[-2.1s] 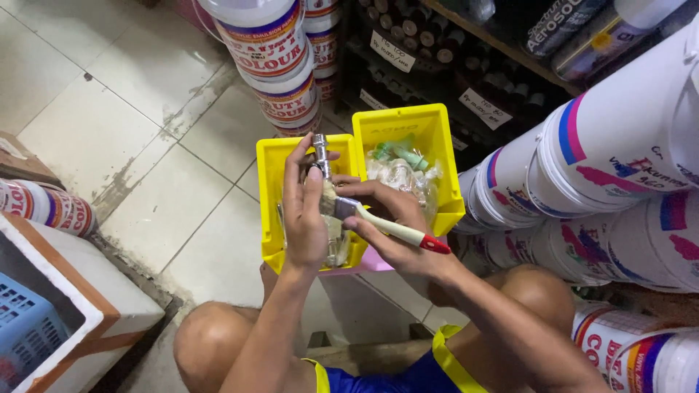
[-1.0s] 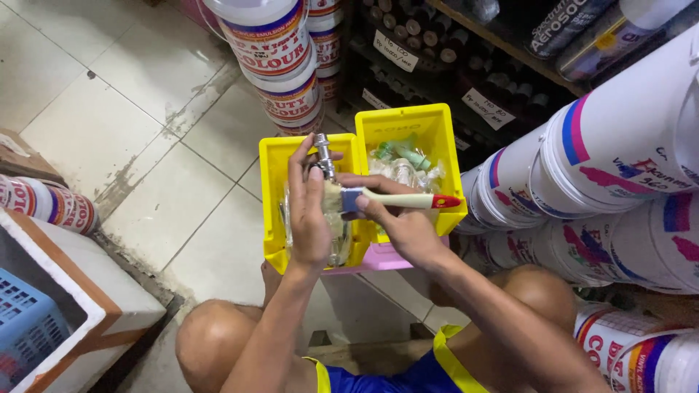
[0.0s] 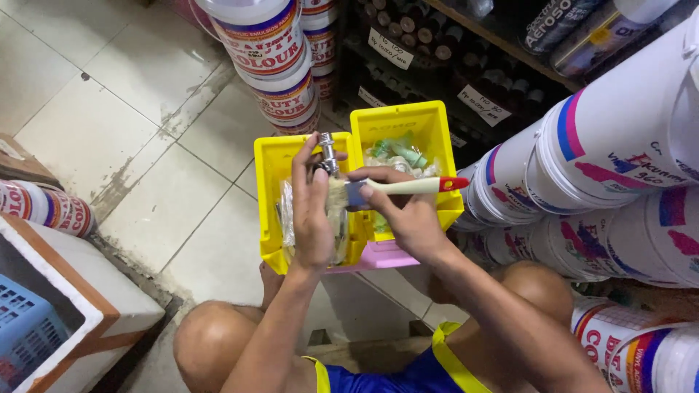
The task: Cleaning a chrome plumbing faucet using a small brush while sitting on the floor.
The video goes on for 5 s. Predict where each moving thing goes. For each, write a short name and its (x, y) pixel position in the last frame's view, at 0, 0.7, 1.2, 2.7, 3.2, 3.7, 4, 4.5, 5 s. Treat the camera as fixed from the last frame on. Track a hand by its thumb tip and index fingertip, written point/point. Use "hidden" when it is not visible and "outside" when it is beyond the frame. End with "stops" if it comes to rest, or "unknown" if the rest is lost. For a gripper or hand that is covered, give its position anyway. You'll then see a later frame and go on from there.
chrome faucet with black lever: (329, 164) (330, 168) (327, 168) (333, 177) (330, 169) (325, 158) (338, 163) (345, 165) (345, 170)
small paintbrush with red-tipped cream handle: (393, 189) (432, 167) (436, 166) (406, 190) (389, 221) (391, 200) (399, 213) (421, 201) (431, 189)
left hand: (317, 169)/(317, 133) (323, 172)/(320, 133) (319, 169)/(320, 129) (349, 186)/(339, 137) (320, 174)/(322, 132) (319, 166)/(315, 134) (333, 172)/(326, 142) (340, 177)/(331, 148) (338, 180)/(331, 145)
right hand: (361, 190)/(351, 174) (406, 153)/(395, 137) (409, 154)/(399, 137) (373, 182)/(363, 167) (360, 212)/(340, 200) (367, 193)/(353, 174) (367, 208)/(354, 189) (385, 204)/(381, 194) (398, 182)/(391, 178)

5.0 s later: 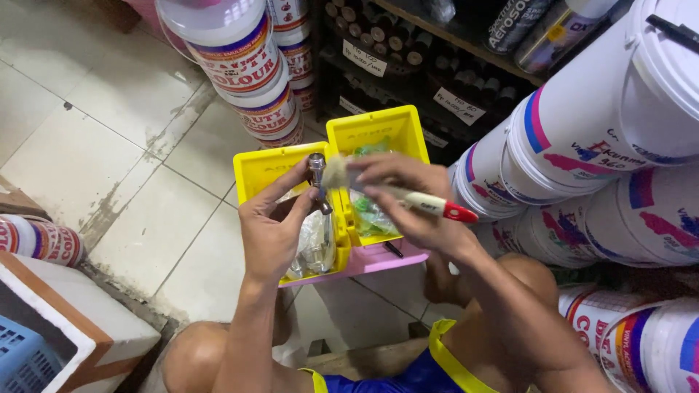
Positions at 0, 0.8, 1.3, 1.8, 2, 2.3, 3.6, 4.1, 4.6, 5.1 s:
chrome faucet with black lever: (318, 181) (315, 180) (320, 184) (313, 184) (312, 181) (314, 179) (313, 179) (295, 174) (301, 179) (314, 179)
small paintbrush with red-tipped cream handle: (398, 194) (387, 203) (398, 190) (387, 200) (384, 203) (380, 214) (392, 194) (376, 204) (392, 195) (390, 228)
left hand: (312, 191)/(303, 159) (314, 193)/(304, 159) (320, 196)/(308, 160) (312, 194)/(303, 162) (311, 195)/(301, 161) (310, 195)/(302, 161) (316, 192)/(303, 158) (296, 184)/(290, 154) (313, 189)/(304, 164) (321, 197)/(306, 185)
right hand: (365, 189)/(359, 186) (355, 200)/(350, 201) (366, 185)/(359, 185) (359, 195)/(351, 195) (354, 203)/(347, 205) (352, 210)/(344, 213) (354, 190)/(352, 170) (348, 202)/(344, 184) (364, 190)/(355, 164) (358, 231)/(358, 203)

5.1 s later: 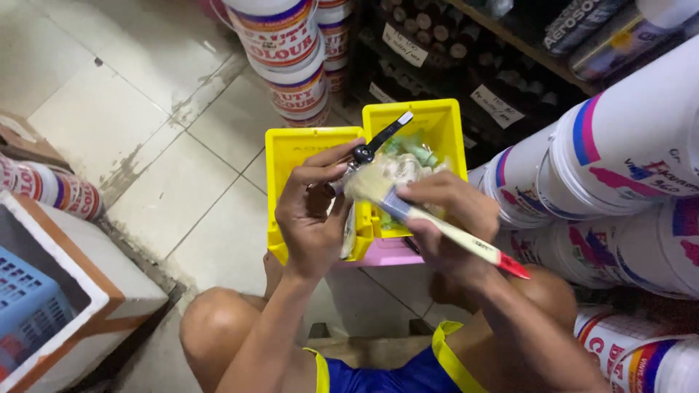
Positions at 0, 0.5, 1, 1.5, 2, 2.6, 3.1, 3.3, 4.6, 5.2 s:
chrome faucet with black lever: (358, 162) (334, 158) (337, 169) (347, 177) (355, 175) (363, 168) (353, 178) (353, 178) (346, 172) (366, 177)
small paintbrush with red-tipped cream handle: (433, 223) (430, 190) (428, 213) (458, 189) (425, 218) (430, 244) (431, 217) (430, 209) (406, 233) (458, 209)
left hand: (363, 182)/(351, 168) (345, 176)/(327, 174) (351, 181)/(334, 183) (363, 187)/(346, 186) (367, 189)/(353, 187) (373, 196)/(349, 187) (362, 186)/(346, 180) (362, 191)/(344, 185) (350, 197)/(323, 197) (362, 197)/(346, 222)
right hand: (400, 222)/(399, 193) (400, 176)/(410, 160) (404, 207)/(408, 183) (430, 183)/(464, 145) (399, 213)/(411, 184) (409, 249)/(407, 218) (407, 223)/(414, 187) (404, 207)/(408, 176) (386, 225)/(384, 195) (422, 208)/(438, 156)

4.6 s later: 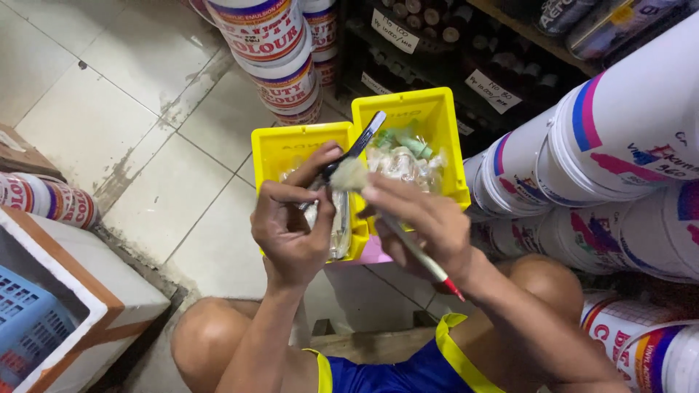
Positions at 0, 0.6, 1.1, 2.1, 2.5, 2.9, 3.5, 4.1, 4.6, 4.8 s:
chrome faucet with black lever: (331, 172) (352, 176) (345, 180) (348, 188) (339, 193) (337, 182) (350, 184) (346, 180) (340, 180) (333, 177)
small paintbrush with red-tipped cream handle: (396, 231) (448, 204) (423, 225) (454, 196) (393, 227) (490, 185) (467, 186) (433, 212) (427, 220) (420, 219)
left hand: (337, 198)/(308, 199) (349, 197)/(333, 224) (342, 203)/(322, 235) (346, 207)/(315, 209) (351, 206)/(325, 206) (338, 205)/(305, 208) (352, 202)/(332, 225) (347, 197)/(334, 219) (343, 198)/(327, 213) (336, 198)/(308, 198)
right hand: (377, 224)/(371, 194) (412, 205)/(425, 151) (383, 235)/(379, 184) (415, 184)/(421, 161) (370, 222)/(359, 201) (455, 180)/(473, 145) (416, 176)/(414, 153) (393, 205)/(381, 180) (384, 214)/(372, 194) (380, 214)/(368, 194)

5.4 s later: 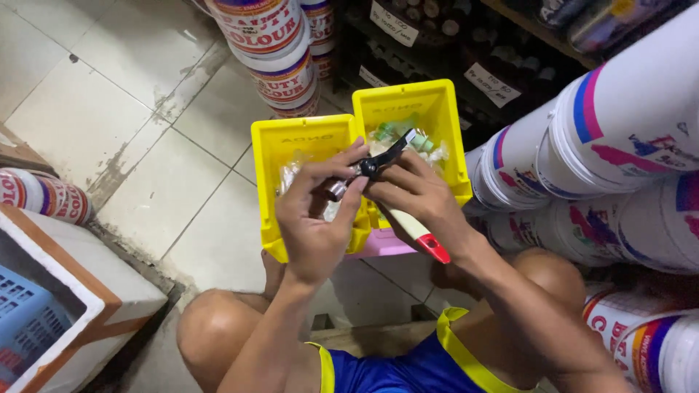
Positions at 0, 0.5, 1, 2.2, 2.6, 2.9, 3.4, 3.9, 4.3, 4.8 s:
chrome faucet with black lever: (363, 170) (336, 151) (352, 177) (349, 164) (336, 148) (335, 150) (338, 149) (344, 150) (346, 158) (354, 162)
small paintbrush with red-tipped cream handle: (400, 214) (448, 199) (445, 178) (454, 156) (438, 169) (436, 169) (463, 204) (430, 194) (442, 198) (434, 173)
left hand: (366, 188)/(352, 177) (320, 153)/(307, 141) (365, 200)/(346, 156) (356, 180)/(349, 156) (344, 173)/(331, 138) (341, 172)/(336, 142) (343, 172)/(340, 142) (347, 173)/(347, 139) (354, 178)/(351, 147) (362, 179)/(352, 157)
right hand: (373, 203)/(368, 192) (404, 205)/(385, 190) (409, 196)/(389, 172) (408, 172)/(403, 145) (395, 185)/(383, 163) (394, 178)/(381, 165) (407, 202)/(393, 186) (395, 178)/(380, 170) (401, 182)/(387, 170) (388, 159)/(381, 147)

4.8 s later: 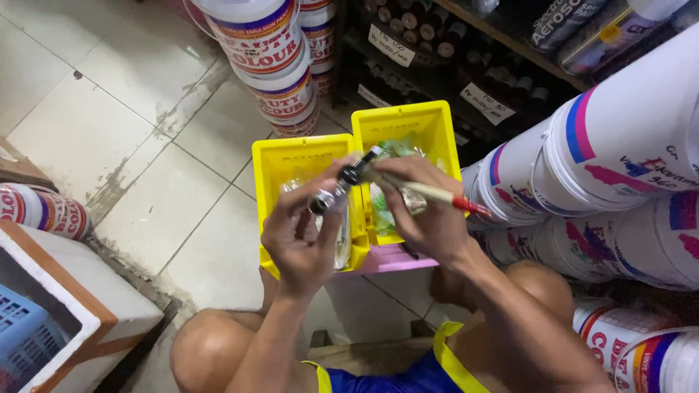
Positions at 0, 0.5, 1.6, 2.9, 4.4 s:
chrome faucet with black lever: (342, 183) (328, 184) (325, 169) (316, 175) (317, 180)
small paintbrush with red-tipped cream handle: (422, 190) (417, 212) (411, 203) (407, 206) (396, 212)
left hand: (351, 200)/(340, 179) (338, 195)/(331, 177) (336, 187)/(323, 166) (333, 185)/(314, 171) (296, 193)/(326, 164)
right hand: (377, 177)/(368, 166) (377, 192)/(363, 186) (375, 189)/(363, 179) (365, 193)/(358, 178) (368, 201)/(353, 186)

